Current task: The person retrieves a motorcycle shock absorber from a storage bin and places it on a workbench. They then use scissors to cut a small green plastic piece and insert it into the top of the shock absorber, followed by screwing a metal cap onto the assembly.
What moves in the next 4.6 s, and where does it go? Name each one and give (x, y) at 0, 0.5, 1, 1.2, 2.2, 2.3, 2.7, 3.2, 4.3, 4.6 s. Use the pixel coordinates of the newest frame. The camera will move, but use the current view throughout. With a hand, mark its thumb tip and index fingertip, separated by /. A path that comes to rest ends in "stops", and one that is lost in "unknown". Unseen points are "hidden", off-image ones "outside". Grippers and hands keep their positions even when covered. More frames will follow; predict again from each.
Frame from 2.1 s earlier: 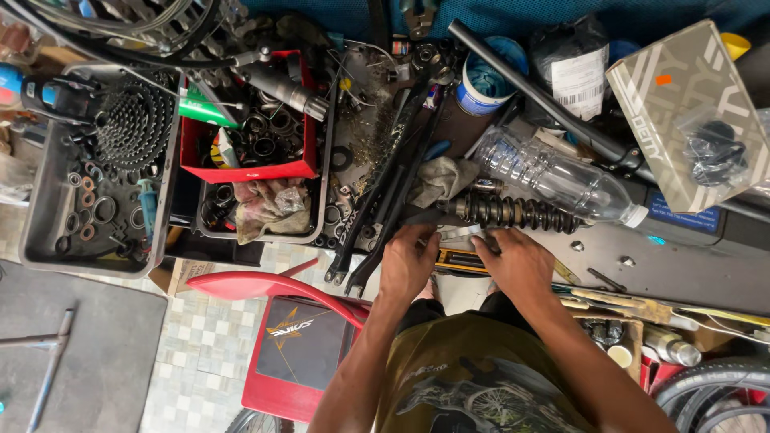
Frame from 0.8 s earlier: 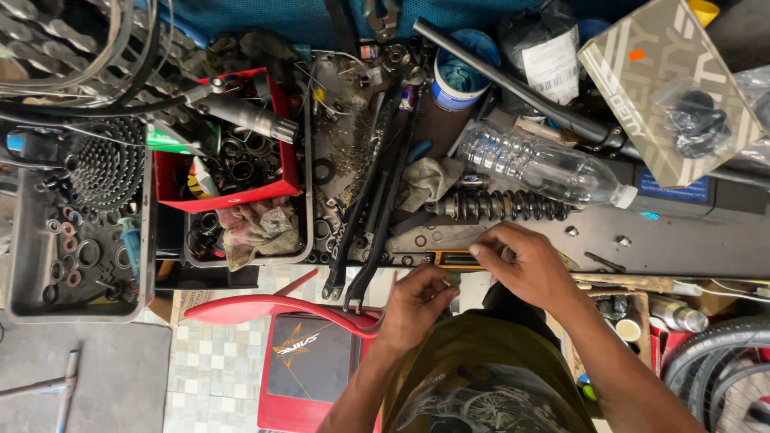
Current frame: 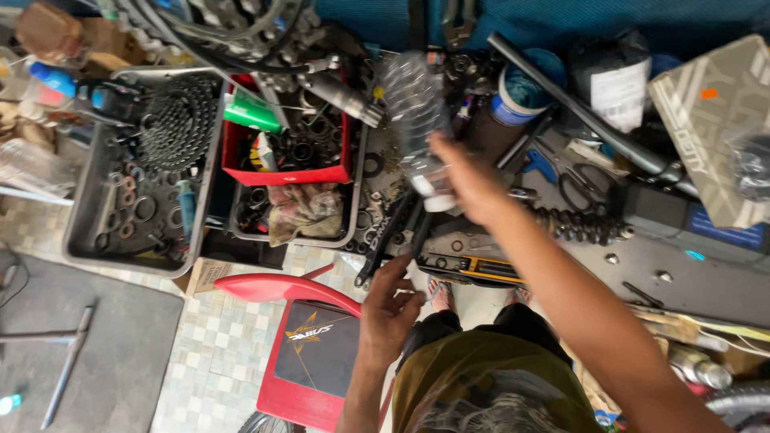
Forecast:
thin silver and green strip: (435, 281) (403, 273) (502, 243) (550, 244) (575, 218) (569, 213) (517, 194) (451, 209) (438, 231) (482, 199)
clear plastic bottle: (417, 126) (452, 107) outside outside outside outside outside hidden hidden hidden
black-handled scissors: (577, 183) (577, 183) (577, 183) (577, 183) (577, 183) (577, 183) (577, 183) (577, 183) (529, 159) (547, 177)
left hand: (421, 300)/(409, 259) (408, 295)/(392, 253) (497, 268)/(499, 221) (543, 267)/(550, 219) (572, 241)/(572, 195) (564, 233)/(564, 190) (520, 219)/(509, 173) (449, 219)/(446, 192) (445, 248)/(422, 206) (488, 229)/(470, 173)
right hand: (433, 134)/(419, 155) (466, 180)/(490, 145) outside outside outside outside (677, 199)/(704, 162) (620, 201)/(626, 181) (542, 185)/(545, 156) (561, 202)/(565, 170)

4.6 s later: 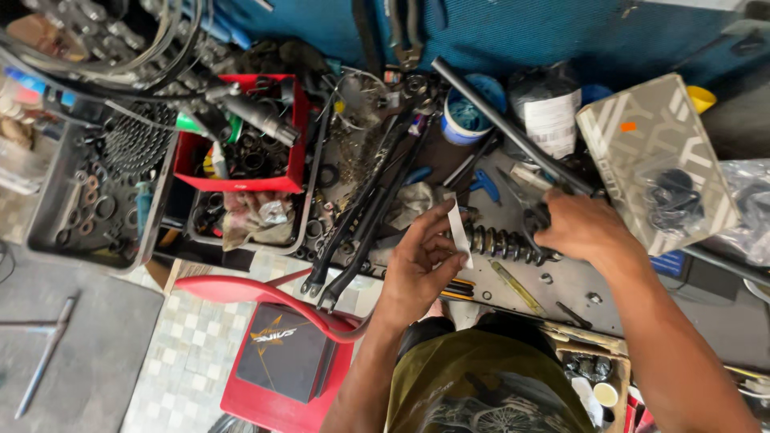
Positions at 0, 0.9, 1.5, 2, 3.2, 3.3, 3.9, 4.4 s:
thin silver and green strip: (458, 231) (541, 194) (541, 210) (532, 206) (553, 246) (548, 240) (551, 175) (552, 183)
black-handled scissors: (529, 212) (563, 295) (606, 250) (588, 243) (589, 182) (597, 171) (566, 286) (565, 280)
left hand: (462, 261)/(449, 204) (535, 231)/(537, 162) (535, 252)/(531, 174) (532, 239)/(520, 176) (539, 279)/(557, 215) (535, 274)/(552, 206) (531, 218)/(554, 127) (539, 227)/(552, 135)
right hand: (543, 237)/(551, 204) (538, 320)/(534, 289) (552, 268)/(579, 235) (542, 260)/(566, 229) (562, 205)/(560, 159) (568, 205)/(575, 157) (533, 300)/(532, 276) (531, 288)/(532, 266)

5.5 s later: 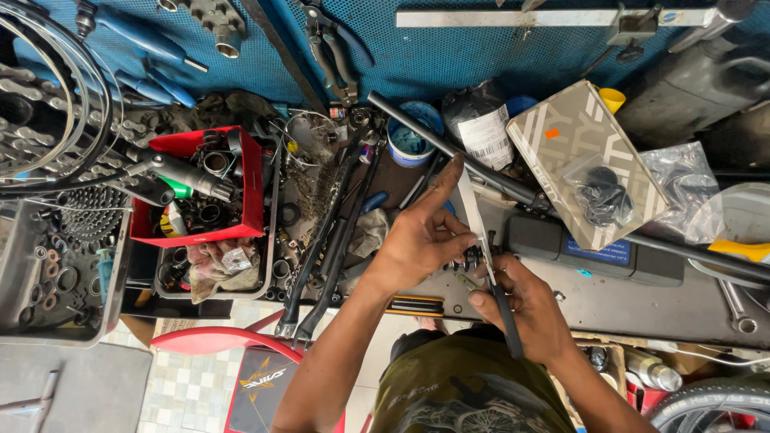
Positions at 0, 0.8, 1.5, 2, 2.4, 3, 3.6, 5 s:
thin silver and green strip: (469, 202) (471, 200) (476, 202) (484, 213) (482, 213) (489, 223) (486, 222) (490, 229)
black-handled scissors: (496, 289) (495, 284) (497, 283) (499, 282) (498, 280) (499, 279) (498, 276) (504, 269)
left hand: (471, 244)/(458, 160) (474, 243)/(460, 159) (476, 244)/(466, 160) (481, 259)/(479, 174) (480, 258)/(476, 173) (485, 269)/(485, 186) (485, 269)/(480, 185) (487, 210)/(488, 214)
right hand: (474, 296)/(479, 276) (473, 291)/(481, 276) (475, 289)/(483, 276) (476, 285)/(483, 270) (477, 284)/(483, 270) (480, 283)/(488, 263) (477, 282)/(485, 265) (484, 279)/(496, 266)

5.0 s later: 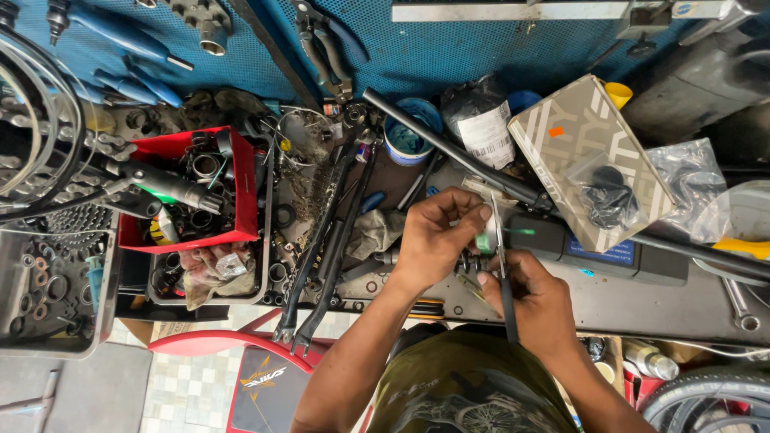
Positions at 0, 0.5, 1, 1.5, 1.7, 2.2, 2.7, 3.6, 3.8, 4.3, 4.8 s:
thin silver and green strip: (487, 231) (477, 224) (450, 246) (439, 309) (433, 321) (460, 306) (451, 304) (445, 309) (446, 309) (446, 320) (445, 319)
black-handled scissors: (503, 272) (554, 304) (590, 289) (587, 295) stops
left hand: (485, 211)/(485, 214) (469, 213)/(469, 204) (444, 234)/(441, 218) (424, 305)/(416, 286) (431, 317)/(430, 302) (417, 297)/(425, 286) (439, 306)/(440, 286) (436, 310)/(434, 294) (438, 312)/(435, 297) stops
right hand: (482, 281)/(494, 266) (549, 322)/(568, 276) (609, 313)/(604, 280) (449, 343)/(451, 304) (439, 332)/(433, 311) (462, 295)/(462, 280) (466, 298)/(457, 292) (456, 318)/(451, 286) (453, 321)/(448, 291) (454, 319)/(452, 298) (452, 320)/(452, 300)

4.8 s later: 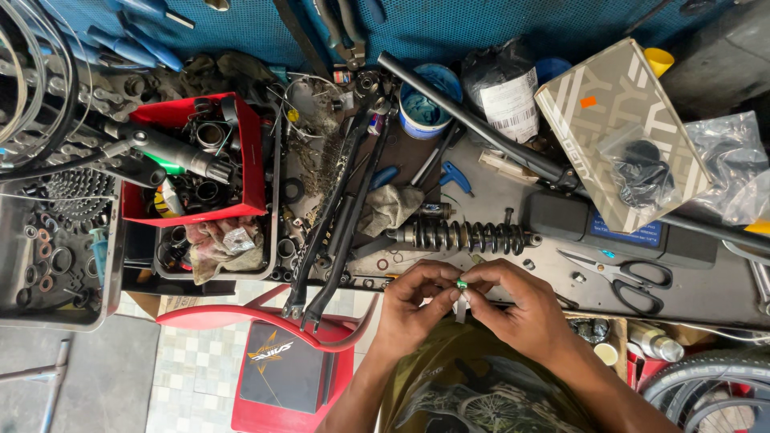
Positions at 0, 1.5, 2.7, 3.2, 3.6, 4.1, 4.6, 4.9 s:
thin silver and green strip: (462, 296) (462, 299) (452, 298) (469, 296) (471, 296) (466, 310) (468, 312) (471, 301)
right hand: (469, 297)/(470, 276) (465, 300)/(466, 281) (473, 294)/(470, 270) (472, 287)/(480, 270) (473, 298)/(481, 283) (471, 307)/(471, 285) (477, 314)/(465, 285) (476, 295)/(474, 272)

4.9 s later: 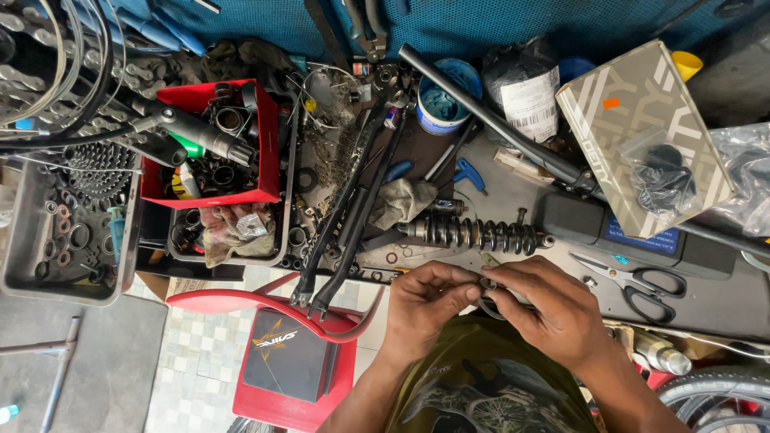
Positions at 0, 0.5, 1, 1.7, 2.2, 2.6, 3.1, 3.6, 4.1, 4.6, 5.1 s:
thin silver and green strip: (486, 298) (487, 307) (492, 302) (501, 305) (503, 304) (507, 297) (481, 258) (491, 258) (495, 263) (503, 267) (516, 272)
small metal bushing cap: (541, 266) (541, 266) (541, 266) (541, 266) (541, 266) (541, 266) (541, 266) (555, 268) (531, 260) (518, 259) (528, 264)
left hand: (470, 292)/(472, 279) (477, 296)/(477, 286) (478, 295)/(480, 284) (488, 306)/(486, 291) (496, 313)/(493, 300) (496, 297)/(491, 279) (476, 253)/(489, 240) (489, 252)/(494, 235) (495, 258)/(500, 246) (498, 271)/(500, 249) (505, 275)/(506, 255)
right hand: (491, 293)/(491, 269) (489, 301)/(497, 280) (491, 298)/(499, 276) (499, 296)/(509, 279) (502, 298)/(512, 279) (518, 298)/(512, 272) (605, 263)/(605, 241) (547, 283)/(555, 265) (534, 274)/(535, 252) (520, 275)/(522, 251) (529, 283)/(532, 256)

